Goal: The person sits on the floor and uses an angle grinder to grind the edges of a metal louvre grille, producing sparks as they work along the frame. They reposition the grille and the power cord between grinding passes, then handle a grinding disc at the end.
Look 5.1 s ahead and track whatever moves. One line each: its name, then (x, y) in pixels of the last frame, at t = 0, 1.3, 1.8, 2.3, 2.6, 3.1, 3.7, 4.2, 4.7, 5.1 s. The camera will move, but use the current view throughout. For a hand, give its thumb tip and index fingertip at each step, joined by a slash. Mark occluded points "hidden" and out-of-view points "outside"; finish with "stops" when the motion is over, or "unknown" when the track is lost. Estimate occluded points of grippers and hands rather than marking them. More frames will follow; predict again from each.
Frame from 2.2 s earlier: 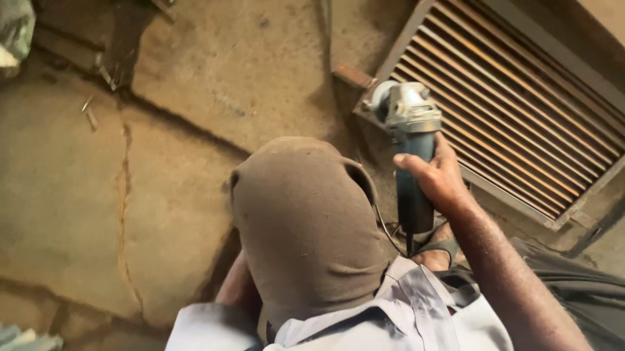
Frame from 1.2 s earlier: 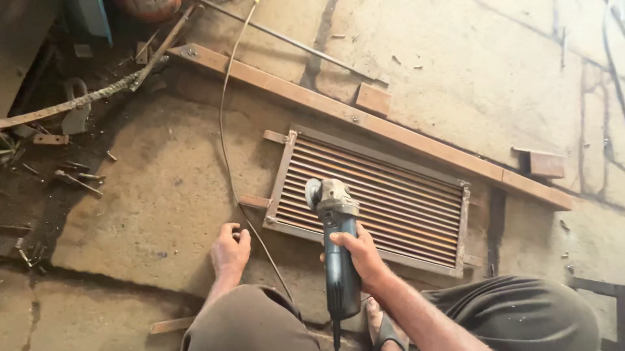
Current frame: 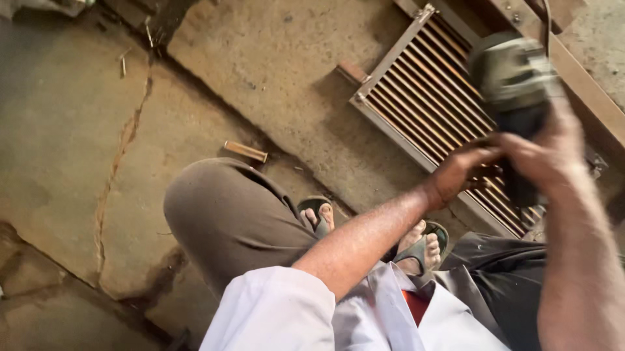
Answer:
blue and silver angle grinder: (520, 115) (420, 122) (418, 114) (418, 106) (411, 121) (420, 116) (421, 114) (420, 112) (426, 113) (443, 129)
grinder power cord: (545, 29) (425, 109) stops
left hand: (488, 151)/(497, 157) (484, 166)/(462, 145) (482, 155)/(467, 139) (473, 149)/(433, 122) (480, 157)/(444, 131) (485, 155)/(462, 137) (486, 151)/(464, 134) (488, 148)/(464, 133) (491, 153)/(471, 140) (509, 168)/(433, 151)
right hand: (499, 138)/(528, 93) (414, 144)/(433, 89) (416, 135)/(432, 76) (403, 125)/(427, 67) (408, 142)/(421, 87) (418, 139)/(432, 81) (420, 137)/(432, 76) (420, 133)/(433, 73) (423, 138)/(438, 78) (440, 149)/(449, 122)

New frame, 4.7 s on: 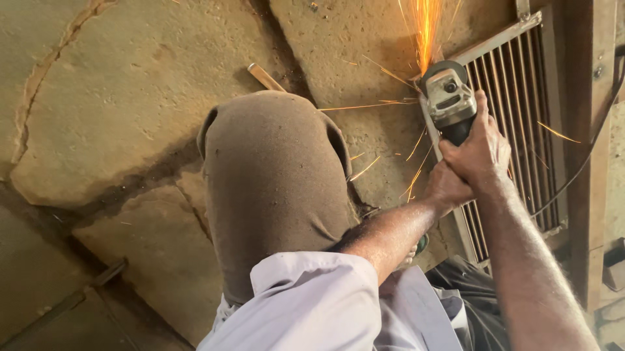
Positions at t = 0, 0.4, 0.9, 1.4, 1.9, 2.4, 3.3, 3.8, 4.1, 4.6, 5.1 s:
blue and silver angle grinder: (455, 121) (463, 144) (461, 132) (458, 125) (465, 128) (491, 103) (468, 108) (452, 122) (498, 91) (512, 85) (521, 80)
left hand: (496, 185)/(478, 164) (505, 205)/(443, 161) (511, 194)/(442, 151) (512, 186)/(437, 145) (510, 193)/(450, 153) (525, 179)/(468, 127) (513, 178)/(470, 135) (503, 191)/(467, 151) (516, 166)/(499, 114) (477, 154)/(462, 136) (435, 155)/(439, 146)
right hand: (441, 145)/(487, 92) (452, 162)/(467, 137) (454, 151)/(464, 131) (452, 147)/(457, 126) (451, 147)/(479, 120) (467, 120)/(506, 94) (451, 129)/(497, 80) (442, 144)/(479, 93) (469, 103)/(532, 64) (484, 94)/(551, 52) (492, 83)/(567, 41)

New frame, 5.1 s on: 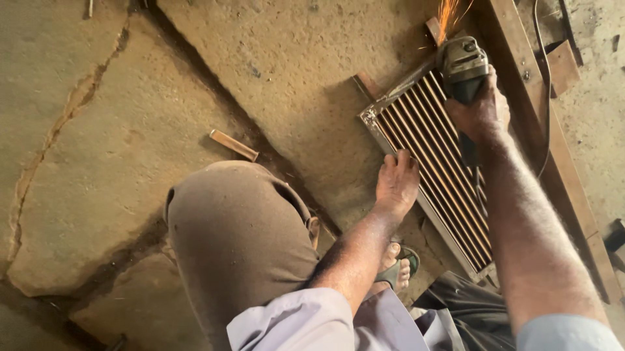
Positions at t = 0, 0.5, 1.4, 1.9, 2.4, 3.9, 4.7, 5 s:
blue and silver angle grinder: (466, 93) (443, 94) (475, 77) (481, 125) (452, 182) (433, 201) (529, 183) (497, 148)
grinder power cord: (548, 102) (548, 102) (548, 102) (548, 102) hidden hidden (400, 171) (397, 165)
left hand: (411, 173)/(413, 164) (408, 176)/(409, 159) (398, 176)/(398, 164) (394, 173)/(391, 152) (473, 246)/(466, 234) (454, 276)/(441, 241) (399, 172)/(401, 167) (401, 176)/(401, 170)
right hand: (441, 100)/(495, 52) (426, 107)/(475, 54) (453, 84)/(510, 43) (461, 133)/(510, 101) (438, 198)/(466, 154) (419, 212)/(442, 169) (510, 175)/(532, 162) (477, 145)/(513, 118)

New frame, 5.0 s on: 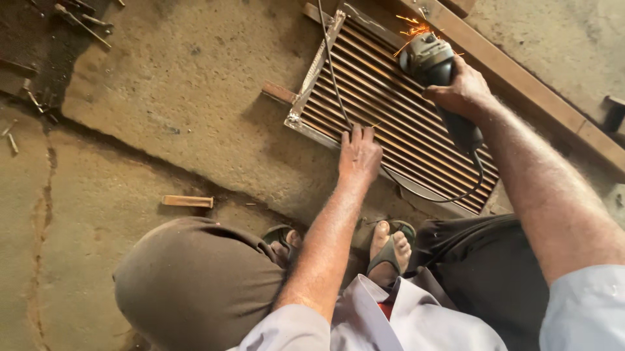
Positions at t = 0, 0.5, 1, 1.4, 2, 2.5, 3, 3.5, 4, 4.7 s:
blue and silver angle grinder: (443, 86) (496, 137) (377, 77) (472, 154) (420, 115) (506, 175) (447, 135) (507, 171) (422, 112) (460, 272)
grinder power cord: (361, 144) (348, 141) (334, 128) (335, 138) (334, 135) (338, 136) (334, 136) (338, 138) (334, 138) (372, 124)
left hand: (372, 152)/(371, 146) (356, 162)/(353, 151) (338, 181)/(329, 155) (336, 186)/(327, 155) (333, 182)/(325, 151) (336, 184)/(327, 157) (334, 183)/(325, 152) (335, 184)/(327, 156) (335, 173)/(332, 151) (366, 150)/(349, 145)
right hand: (422, 92)/(446, 50) (474, 132)/(501, 119) (367, 90)/(406, 65) (456, 151)/(492, 140) (408, 127)/(453, 100) (487, 170)/(526, 166) (433, 146)/(475, 124) (489, 169)/(528, 163) (411, 125)/(451, 96) (442, 267)/(486, 262)

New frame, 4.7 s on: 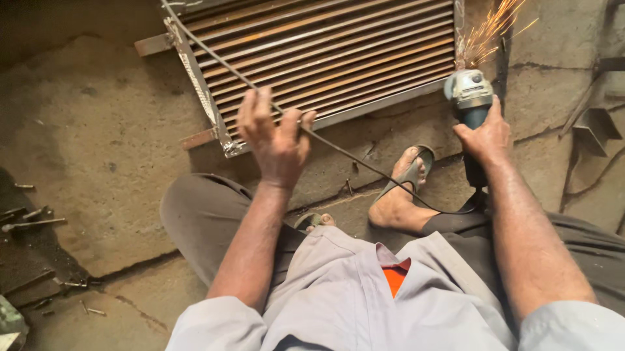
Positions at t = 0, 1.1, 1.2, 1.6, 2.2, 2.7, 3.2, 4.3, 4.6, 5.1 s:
blue and silver angle grinder: (475, 119) (427, 141) (447, 126) (399, 140) (377, 143) (392, 138) (383, 144) (314, 170) (307, 166) (303, 172)
grinder power cord: (288, 117) (263, 124) (266, 120) (269, 122) (268, 129) (254, 141) (226, 159) (202, 172) stops
left hand: (311, 109)/(294, 116) (290, 117)/(250, 95) (291, 114)/(251, 93) (287, 108)/(247, 89) (284, 108)/(242, 87) (263, 117)/(217, 91) (221, 129)/(173, 98) (186, 141)/(145, 112) stops
right hand: (456, 127)/(495, 91) (421, 156)/(445, 108) (434, 141)/(466, 94) (402, 157)/(418, 107) (381, 161)/(389, 109) (391, 159)/(401, 103) (381, 163)/(385, 106) (324, 188)/(309, 134) (315, 186)/(303, 131) (310, 191)/(295, 134)

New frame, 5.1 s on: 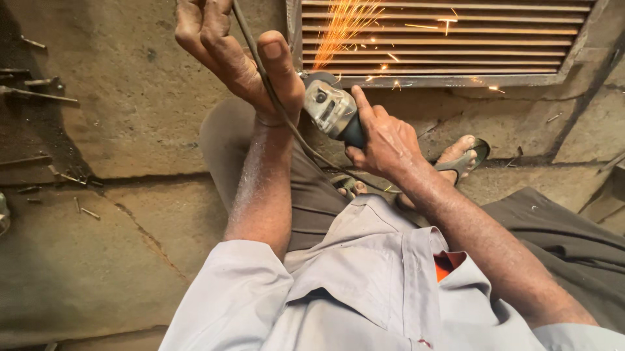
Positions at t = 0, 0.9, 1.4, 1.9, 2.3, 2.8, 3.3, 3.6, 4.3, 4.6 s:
blue and silver angle grinder: (352, 130) (348, 127) (467, 135) (398, 132) (497, 134) (486, 128) (508, 128) (518, 138) (526, 122) (550, 90)
grinder power cord: (273, 99) (280, 93) (319, 88) (299, 84) (312, 81) (307, 61) (320, 40) (325, 45) (322, 40) (323, 34)
left hand: (271, 51)/outside (278, 38)/outside (344, 38)/outside (326, 30)/outside (343, 31)/outside (337, 15)/outside (353, 1)/outside stops
right hand: (352, 152)/(358, 84) (352, 152)/(363, 86) (448, 148)/(492, 98) (393, 152)/(425, 95) (471, 138)/(524, 106) (468, 126)/(507, 106) (500, 119)/(512, 118) (514, 127)/(524, 128) (520, 110)/(533, 108) (541, 76)/(561, 74)

